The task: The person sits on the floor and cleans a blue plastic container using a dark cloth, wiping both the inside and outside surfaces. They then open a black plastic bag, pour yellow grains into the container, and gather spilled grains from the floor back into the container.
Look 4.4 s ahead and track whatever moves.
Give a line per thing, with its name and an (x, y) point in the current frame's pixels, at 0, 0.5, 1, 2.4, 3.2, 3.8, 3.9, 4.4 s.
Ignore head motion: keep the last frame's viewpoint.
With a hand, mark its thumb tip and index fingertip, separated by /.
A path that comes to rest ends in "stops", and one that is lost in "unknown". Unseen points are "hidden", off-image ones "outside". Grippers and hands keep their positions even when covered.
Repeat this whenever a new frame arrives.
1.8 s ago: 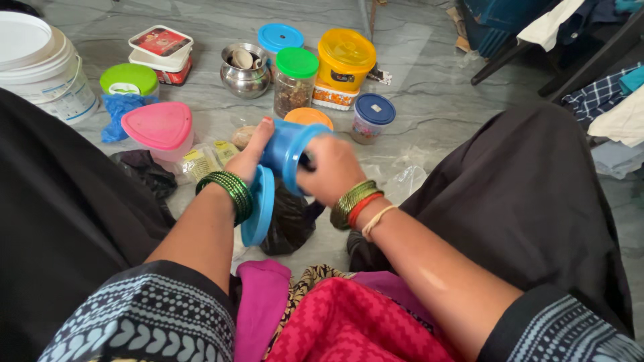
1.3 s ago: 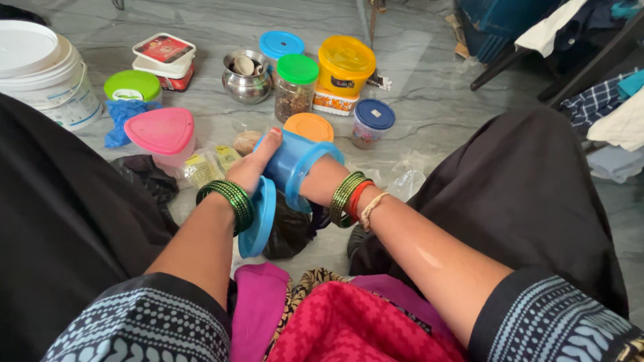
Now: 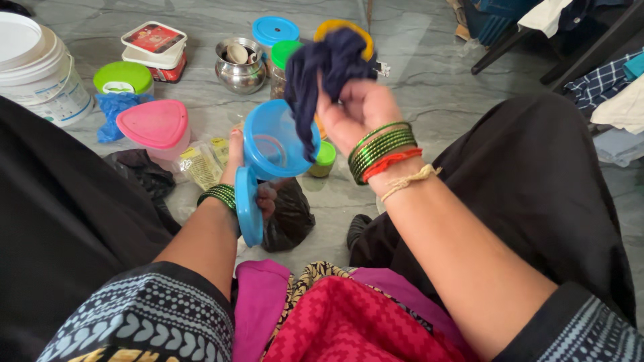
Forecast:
translucent blue plastic container: (280, 139) (284, 148) (300, 124) (292, 131) (300, 131) (301, 140) (303, 136) (300, 126)
round light blue lid: (249, 206) (257, 208) (262, 195) (258, 190) (250, 195) (246, 197) stops
dark navy cloth: (322, 75) (297, 166) (315, 166) (345, 133) (351, 144) (354, 107) (357, 106) (343, 159)
left hand: (231, 126)/(281, 157) (251, 121)/(281, 157) (268, 96)/(289, 121) (263, 96)/(267, 126) (279, 107)/(284, 106) (283, 110)/(285, 137) (283, 111)/(285, 128) (279, 119)/(265, 91)
right hand: (347, 84)/(340, 75) (292, 175)/(282, 157) (329, 136)/(297, 119) (325, 126)/(339, 109) (333, 134)/(342, 120) (341, 122)/(359, 90) (340, 124)/(356, 91) (331, 142)/(336, 154)

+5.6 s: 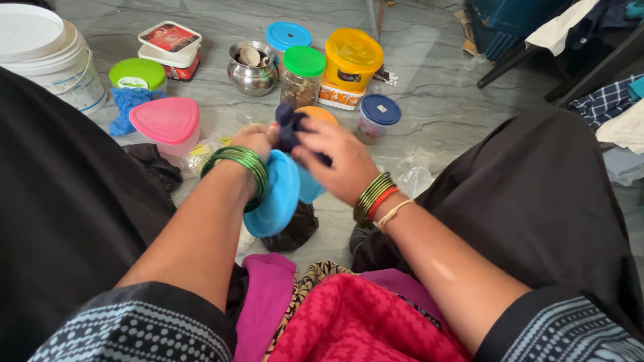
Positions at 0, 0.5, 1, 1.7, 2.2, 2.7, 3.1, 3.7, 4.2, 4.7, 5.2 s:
translucent blue plastic container: (308, 181) (315, 158) (313, 161) (307, 193) (315, 157) (313, 159) (315, 150) (310, 154) (344, 118) (278, 114) (302, 137)
round light blue lid: (274, 194) (261, 190) (268, 190) (247, 211) (255, 206) (252, 213) (254, 213) (249, 209) (284, 188) (244, 183) (259, 197)
dark navy cloth: (294, 131) (328, 113) (324, 119) (307, 156) (354, 176) (338, 122) (342, 187) (361, 156) (396, 113) (348, 110) (299, 150)
left hand: (279, 127)/(281, 136) (296, 123)/(299, 124) (281, 125)/(287, 122) (293, 160)/(289, 153) (294, 148)/(301, 137) (297, 165)/(301, 149) (299, 161)/(302, 142) (283, 170)/(300, 156) (297, 118)/(274, 88) (209, 91)/(282, 103) (261, 103)/(295, 123)
right hand: (301, 153)/(303, 138) (326, 130)/(332, 122) (326, 131)/(329, 118) (303, 184)/(307, 143) (343, 135)/(324, 151) (332, 129)/(329, 122) (344, 153)/(318, 166) (370, 118)/(353, 139) (375, 117)/(387, 102) (339, 101)/(333, 93) (287, 148)/(288, 138)

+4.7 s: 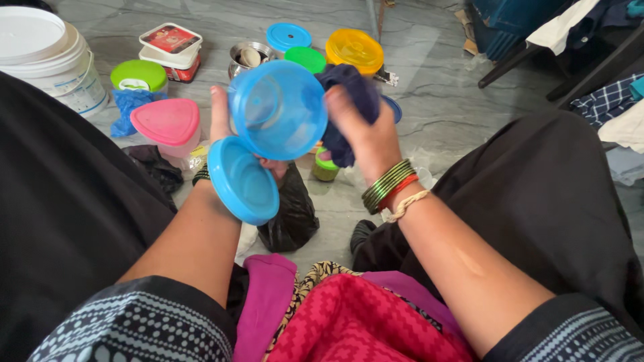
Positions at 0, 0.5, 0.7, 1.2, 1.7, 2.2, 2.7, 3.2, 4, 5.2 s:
translucent blue plastic container: (278, 110) (302, 133) (307, 148) (267, 142) (325, 157) (336, 191) (333, 203) stops
round light blue lid: (243, 180) (259, 194) (263, 204) (248, 195) (262, 212) (290, 191) (278, 173) (312, 136) (309, 159) (298, 138)
dark navy cloth: (349, 106) (299, 146) (296, 147) (289, 149) (344, 151) (341, 179) (322, 145) (350, 153) (317, 139) (299, 152)
left hand: (207, 87)/(282, 98) (260, 99)/(295, 119) (274, 108)/(297, 122) (228, 112)/(249, 130) (245, 166)/(243, 173) (244, 172)/(252, 176) (241, 154)/(252, 163) (278, 130)/(285, 140) (301, 151)/(300, 149) (271, 133)/(275, 133)
right hand: (340, 96)/(334, 88) (286, 145)/(288, 134) (289, 161)/(285, 150) (265, 164)/(272, 150) (328, 160)/(343, 151) (336, 193)/(344, 184) (323, 119)/(315, 135) (338, 115)/(333, 129) (316, 149)/(316, 135) (313, 169)/(299, 152)

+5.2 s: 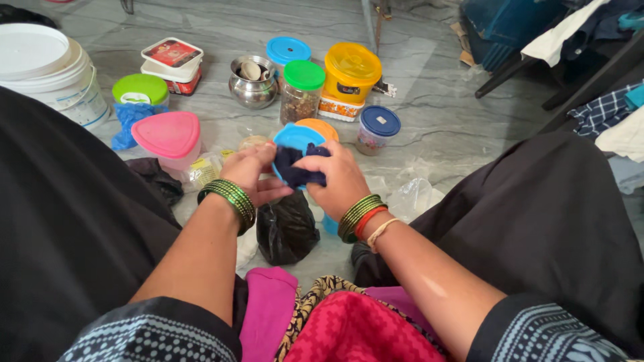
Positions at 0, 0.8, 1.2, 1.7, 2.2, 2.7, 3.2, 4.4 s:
round light blue lid: (299, 153) (288, 154) (278, 131) (271, 159) (265, 152) (259, 171) (264, 152) (286, 181)
dark navy cloth: (300, 167) (315, 166) (350, 162) (298, 148) (317, 138) (264, 157) (305, 159) (324, 169)
left hand: (272, 148)/(276, 148) (273, 144)/(270, 148) (247, 130)/(254, 134) (219, 110)/(273, 131) (200, 110)/(267, 106) (229, 116)/(273, 120) (207, 97)/(278, 109) (286, 113)/(309, 143)
right hand: (314, 184)/(300, 167) (322, 182)/(307, 164) (355, 140)/(344, 139) (285, 179)/(298, 152) (321, 119)/(315, 117) (262, 175)/(257, 155) (309, 155)/(300, 135) (308, 166)/(315, 143)

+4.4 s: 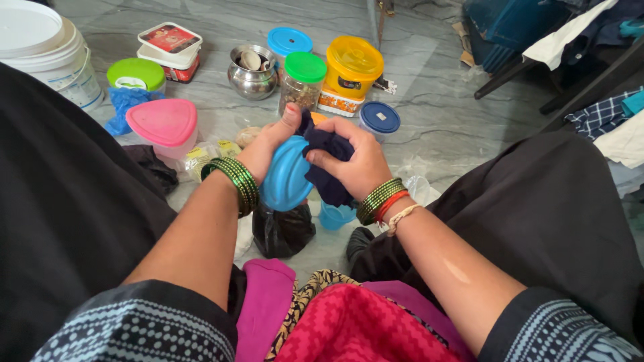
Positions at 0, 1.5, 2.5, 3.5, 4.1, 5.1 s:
round light blue lid: (288, 174) (312, 141) (312, 155) (314, 152) (311, 164) (307, 170)
dark navy cloth: (327, 163) (344, 167) (344, 169) (349, 166) (345, 157) (323, 143)
left hand: (290, 103)/(311, 135) (309, 148)/(305, 133) (309, 144)/(314, 131) (306, 137)/(314, 129) (307, 142)/(317, 140) (311, 142)/(315, 134)
right hand: (311, 159)/(318, 135) (338, 144)/(348, 142) (339, 148)/(347, 145) (341, 146)/(349, 142) (334, 154)/(348, 146) (328, 149)/(333, 132)

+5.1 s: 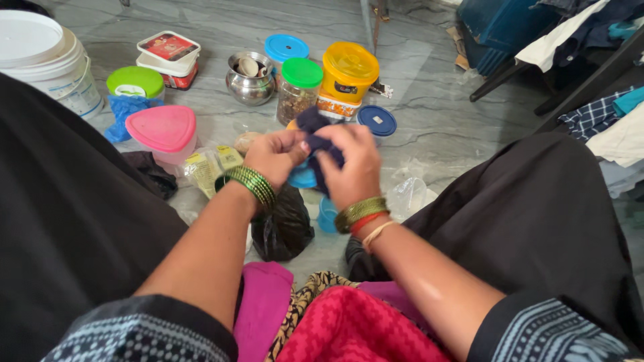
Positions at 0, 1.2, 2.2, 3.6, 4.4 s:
round light blue lid: (305, 173) (311, 165) (311, 173) (300, 134) (297, 128)
dark navy cloth: (320, 146) (337, 161) (335, 165) (352, 138) (355, 144)
left hand: (308, 145)/(312, 137) (312, 154)/(312, 147) (312, 160)/(312, 153) (274, 136)/(277, 126) (268, 124)/(273, 115)
right hand: (324, 152)/(329, 135) (334, 150)/(343, 140) (330, 156)/(339, 145) (356, 120)/(353, 113) (356, 126)/(354, 118)

